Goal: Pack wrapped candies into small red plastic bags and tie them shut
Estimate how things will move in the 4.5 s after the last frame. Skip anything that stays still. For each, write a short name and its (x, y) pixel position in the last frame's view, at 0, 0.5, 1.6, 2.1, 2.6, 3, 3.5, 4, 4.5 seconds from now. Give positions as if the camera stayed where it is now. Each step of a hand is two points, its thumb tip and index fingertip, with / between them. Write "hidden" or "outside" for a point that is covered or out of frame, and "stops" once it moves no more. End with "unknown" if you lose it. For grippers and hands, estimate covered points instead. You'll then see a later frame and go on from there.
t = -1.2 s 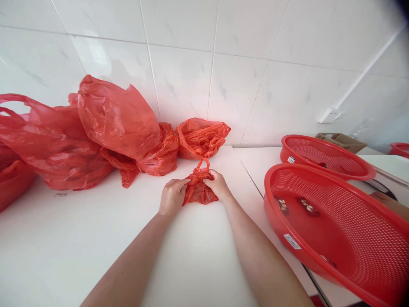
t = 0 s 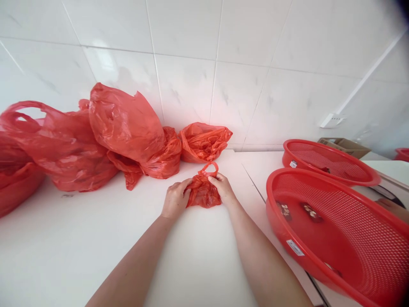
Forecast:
small red plastic bag: (204, 191) (200, 195) (186, 214) (196, 215) outside outside outside stops
small red plastic bag: (129, 171) (129, 171) (129, 171) (129, 171) (129, 171) (129, 171) (128, 168) (180, 206) (181, 195)
left hand: (187, 190)/(193, 180) (180, 198)/(185, 198) (166, 217)/(166, 192) (183, 210)/(193, 191) (2, 228)/outside unknown
right hand: (209, 178)/(207, 176) (213, 173)/(210, 175) (210, 188)/(204, 181) (201, 201)/(197, 196) (204, 197)/(203, 195) (205, 196)/(202, 195) (204, 198)/(201, 197) (193, 201)/(197, 179) (229, 179)/(227, 179)

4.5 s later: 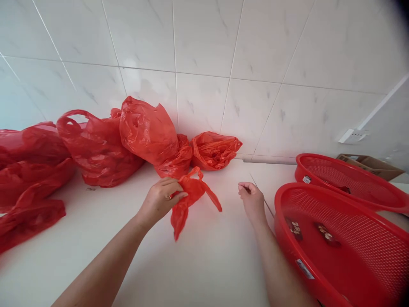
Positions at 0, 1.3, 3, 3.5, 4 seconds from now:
small red plastic bag: (189, 198) (205, 195) (208, 204) (208, 219) (203, 214)
left hand: (186, 192)/(183, 197) (178, 186)/(176, 180) (191, 197)/(198, 182) (197, 211)/(204, 204) (188, 218)/(198, 202)
right hand: (236, 187)/(235, 187) (238, 187)/(235, 191) (216, 221)/(220, 226) (217, 202)/(215, 200) (218, 204)/(213, 195)

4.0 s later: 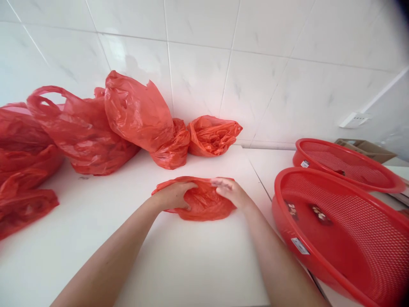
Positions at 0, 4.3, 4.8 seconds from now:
small red plastic bag: (202, 200) (196, 188) (198, 188)
dark wrapped candy: (291, 210) (291, 210) (305, 201)
left hand: (187, 205)/(197, 189) (167, 180)/(169, 177) (168, 181)/(168, 178)
right hand: (217, 190)/(212, 181) (263, 169)/(261, 169) unknown

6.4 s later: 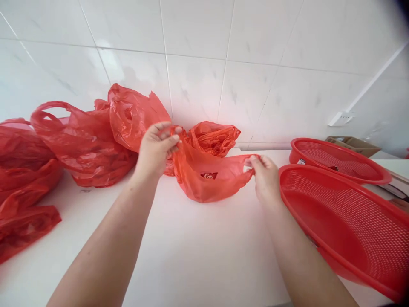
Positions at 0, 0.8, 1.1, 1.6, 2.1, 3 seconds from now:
small red plastic bag: (208, 175) (200, 176) (204, 188) (204, 202) (203, 208) (206, 210)
right hand: (251, 159)/(247, 162) (213, 173)/(212, 159) (231, 170)/(228, 169) (216, 183)/(216, 186) (209, 184)/(199, 182) (204, 195)/(203, 183)

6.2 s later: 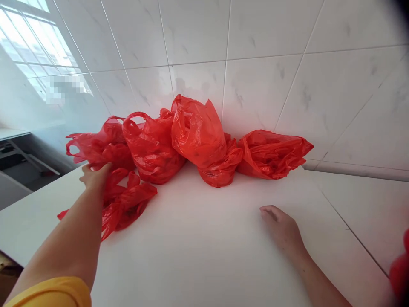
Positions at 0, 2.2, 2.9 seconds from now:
small red plastic bag: hidden (263, 206) (244, 214)
small red plastic bag: hidden (278, 233) (270, 248)
large red plastic bag: (99, 148) (116, 149) (116, 149)
left hand: (117, 163)/(94, 166) (246, 212)/(253, 187) (203, 203)/(200, 208)
right hand: (264, 213)/(261, 214) (294, 190)/(285, 188) (303, 215)/(298, 212)

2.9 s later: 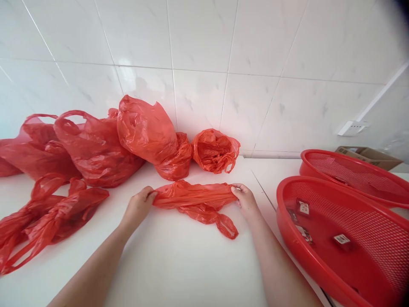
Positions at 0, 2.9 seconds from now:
small red plastic bag: (192, 196) (203, 212)
small red plastic bag: (211, 217) (237, 184)
right hand: (230, 188)/(231, 187) (214, 205)/(216, 203)

